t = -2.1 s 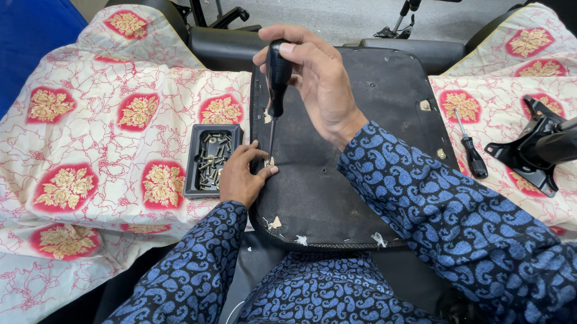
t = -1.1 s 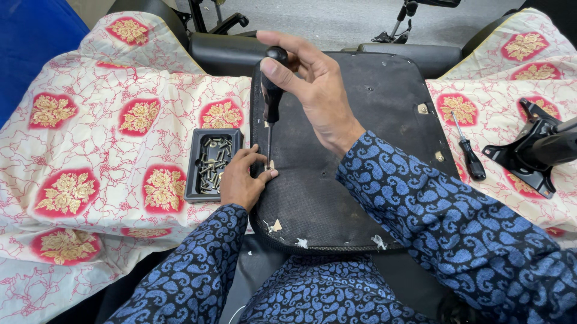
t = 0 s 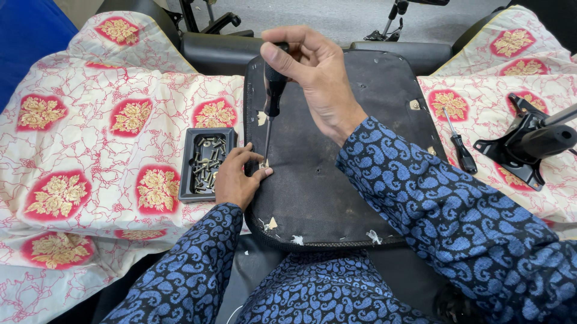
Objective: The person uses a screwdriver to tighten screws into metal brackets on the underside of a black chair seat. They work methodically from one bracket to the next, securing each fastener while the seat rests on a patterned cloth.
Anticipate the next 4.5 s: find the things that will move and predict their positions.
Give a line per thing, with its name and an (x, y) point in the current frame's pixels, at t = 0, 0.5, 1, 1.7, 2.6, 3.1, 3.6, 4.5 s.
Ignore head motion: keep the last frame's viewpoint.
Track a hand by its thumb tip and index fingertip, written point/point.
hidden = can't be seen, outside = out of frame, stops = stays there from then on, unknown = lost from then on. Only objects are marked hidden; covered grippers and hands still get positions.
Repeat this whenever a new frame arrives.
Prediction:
right hand: (269, 52)/(262, 39) (283, 44)/(270, 33) (283, 48)/(266, 39) (270, 57)/(261, 36) (271, 54)/(254, 39) (280, 50)/(258, 34) (257, 69)/(251, 41) (274, 47)/(263, 47)

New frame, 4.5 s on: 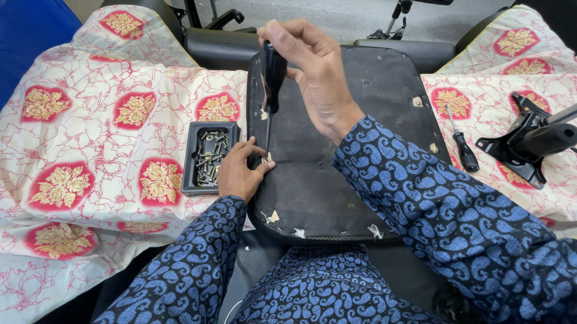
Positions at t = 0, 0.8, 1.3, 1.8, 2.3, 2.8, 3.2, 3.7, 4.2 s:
right hand: (277, 40)/(265, 41) (261, 49)/(249, 30) (263, 54)/(252, 36) (257, 54)/(247, 42) (257, 47)/(245, 33) (258, 48)/(251, 39) (277, 38)/(248, 28) stops

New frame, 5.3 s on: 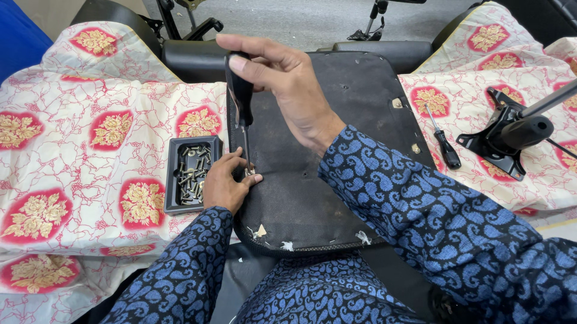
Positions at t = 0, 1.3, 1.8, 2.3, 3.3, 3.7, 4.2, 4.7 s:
right hand: (240, 66)/(224, 45) (244, 61)/(225, 44) (247, 61)/(226, 44) (249, 61)/(228, 46) (251, 58)/(228, 44) (237, 62)/(223, 41) (248, 57)/(226, 45) (249, 58)/(226, 45)

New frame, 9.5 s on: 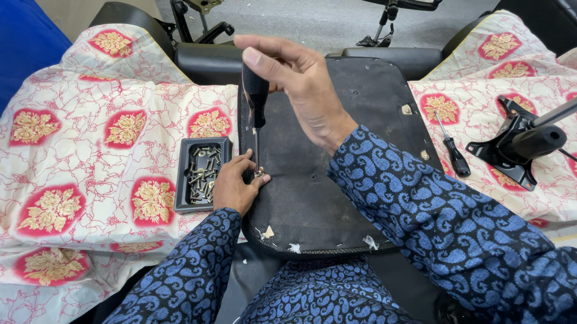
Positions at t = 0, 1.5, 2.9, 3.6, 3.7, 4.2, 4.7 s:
right hand: (255, 64)/(238, 46) (252, 59)/(238, 46) (263, 51)/(238, 43) (248, 60)/(236, 45) (248, 59)/(234, 45) (252, 61)/(241, 46) (242, 65)/(232, 49)

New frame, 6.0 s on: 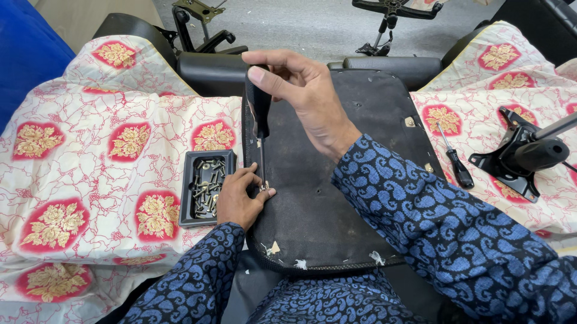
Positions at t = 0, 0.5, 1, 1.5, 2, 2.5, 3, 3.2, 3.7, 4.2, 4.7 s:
large black-handled screwdriver: (261, 121) (259, 120) (260, 121) (258, 124) (260, 127) (268, 126) (266, 128) (264, 126) (299, 102) (326, 142) (319, 145)
right hand: (258, 77)/(246, 63) (259, 77)/(245, 62) (265, 77)/(246, 61) (254, 82)/(238, 59) (256, 89)/(242, 66) (264, 85)/(252, 63) (260, 93)/(250, 71) (270, 85)/(252, 66) (325, 57)/(330, 38) (368, 133)/(368, 137) (322, 137)/(325, 138)

